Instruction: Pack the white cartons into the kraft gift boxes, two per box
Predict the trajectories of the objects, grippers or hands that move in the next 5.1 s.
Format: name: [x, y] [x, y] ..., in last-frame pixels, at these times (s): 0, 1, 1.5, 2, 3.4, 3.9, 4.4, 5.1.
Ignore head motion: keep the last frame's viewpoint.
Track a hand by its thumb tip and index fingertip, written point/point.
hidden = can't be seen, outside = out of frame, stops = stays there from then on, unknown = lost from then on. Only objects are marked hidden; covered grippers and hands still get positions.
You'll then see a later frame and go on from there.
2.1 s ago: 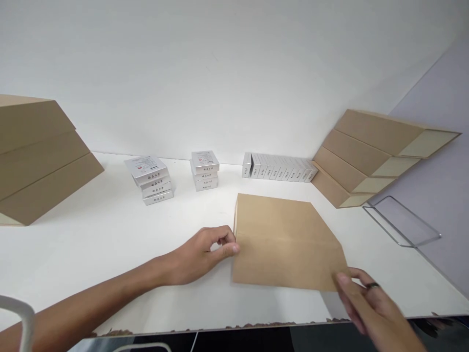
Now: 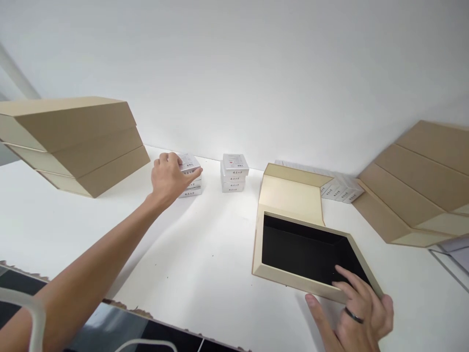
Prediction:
kraft gift box with hinged lid: [308, 250] [305, 260] [310, 259] stops
small white carton: [185, 162] [210, 165] [297, 268] [279, 270] [280, 265] [280, 265] [280, 265] hidden
small white carton: [191, 177] [191, 177] [191, 177] [191, 177] [180, 166] [247, 182] [274, 227] [296, 266]
left hand: [198, 170]/[182, 165] [219, 154]/[197, 130] [304, 284]/[305, 270] [326, 278]/[306, 266] [187, 176]/[170, 168] [245, 182]/[230, 142] [326, 290]/[310, 258] [314, 316]/[309, 244]
right hand: [311, 295]/[330, 284] [304, 300]/[332, 293] [304, 298]/[331, 292] stops

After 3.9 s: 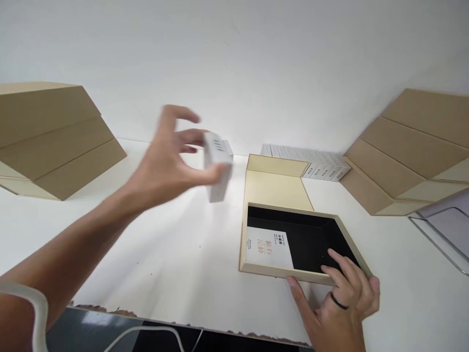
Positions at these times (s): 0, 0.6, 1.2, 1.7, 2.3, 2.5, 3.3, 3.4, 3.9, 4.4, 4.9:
small white carton: [218, 166] [256, 214] [284, 249] [272, 248] stops
small white carton: [168, 173] [168, 173] [168, 173] [170, 168] [163, 153] [232, 173] [319, 260] [322, 259] [320, 254] [320, 254] hidden
small white carton: [170, 183] [170, 183] [170, 183] [170, 183] [170, 183] [170, 183] [170, 183] [170, 183] [174, 175] [194, 178] [340, 256]
left hand: [222, 167]/[202, 123] [313, 269]/[299, 240] [301, 296]/[296, 226] [189, 174]/[167, 163] [177, 157]/[143, 139] [245, 192]/[226, 148] [359, 280]/[342, 256] [366, 269]/[343, 248] [192, 181]/[168, 166] [215, 182]/[193, 151] [375, 281]/[341, 228]
right hand: [292, 275]/[321, 268] [291, 276]/[320, 267] [292, 276]/[320, 267] [292, 277]/[321, 266] [292, 277]/[323, 267] [292, 277]/[320, 266] [312, 280]/[357, 275] [311, 281]/[355, 275] [307, 283]/[362, 274] [308, 283]/[362, 274] [336, 292]/[390, 289]

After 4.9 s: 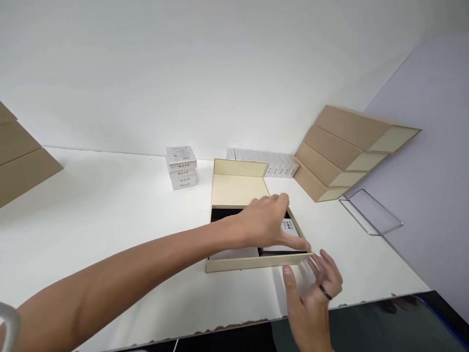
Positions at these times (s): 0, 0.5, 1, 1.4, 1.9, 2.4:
small white carton: [283, 238] [270, 239] [271, 241] [271, 240] [272, 240] [282, 240]
left hand: [306, 252]/[286, 216] [242, 268]/[243, 232] [237, 279]/[252, 237] [238, 279]/[252, 237] [254, 194]/[246, 172] [227, 169]/[226, 162]
right hand: [286, 270]/[320, 256] [262, 279]/[252, 232] [271, 274]/[261, 245] [271, 273]/[261, 246] [270, 273]/[258, 246] [288, 255]/[282, 239]

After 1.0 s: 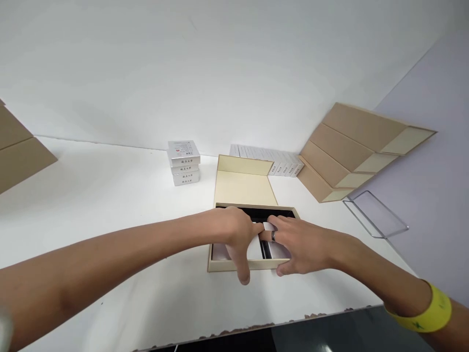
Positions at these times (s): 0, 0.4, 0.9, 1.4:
small white carton: [278, 242] [278, 242] [279, 242] [292, 243]
left hand: [244, 283]/[258, 237] [245, 283]/[257, 237] [262, 193]/[253, 170] [232, 166]/[230, 159]
right hand: [278, 277]/[266, 246] [278, 277]/[267, 248] [277, 277]/[264, 247] [300, 260]/[292, 242]

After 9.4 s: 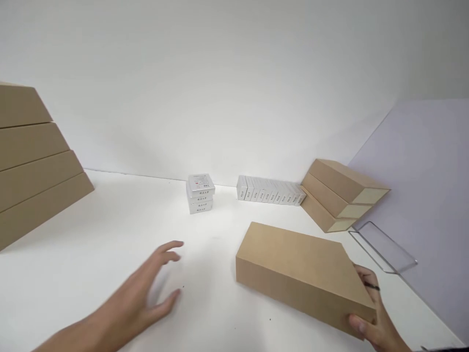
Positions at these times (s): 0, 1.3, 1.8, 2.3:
kraft gift box with hinged lid: [302, 274] [276, 267] [276, 260] [273, 260]
left hand: [171, 292]/[179, 255] outside [255, 215]/[251, 212] [223, 271]/[214, 273]
right hand: [338, 305]/[338, 273] [314, 267]/[311, 254] unknown

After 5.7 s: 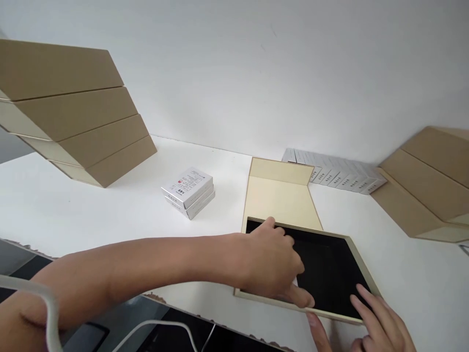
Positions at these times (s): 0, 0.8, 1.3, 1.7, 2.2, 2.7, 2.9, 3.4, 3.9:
small white carton: [188, 186] [204, 178] [310, 220] [293, 285] [278, 275] stops
small white carton: [191, 199] [191, 199] [191, 199] [191, 199] [191, 199] [238, 184] [351, 279] [336, 289] [343, 283]
left hand: [312, 311]/[287, 277] [209, 194]/[188, 162] [323, 268]/[310, 203] [319, 339]/[286, 284] [264, 236]/[252, 199] [245, 195]/[225, 160] [362, 297]/[354, 252] [403, 331]/[346, 267] [363, 308]/[323, 251]
right hand: [309, 302]/[339, 298] [309, 301]/[343, 301] [313, 301]/[351, 294] [314, 301]/[351, 294] [313, 297]/[347, 297] unknown

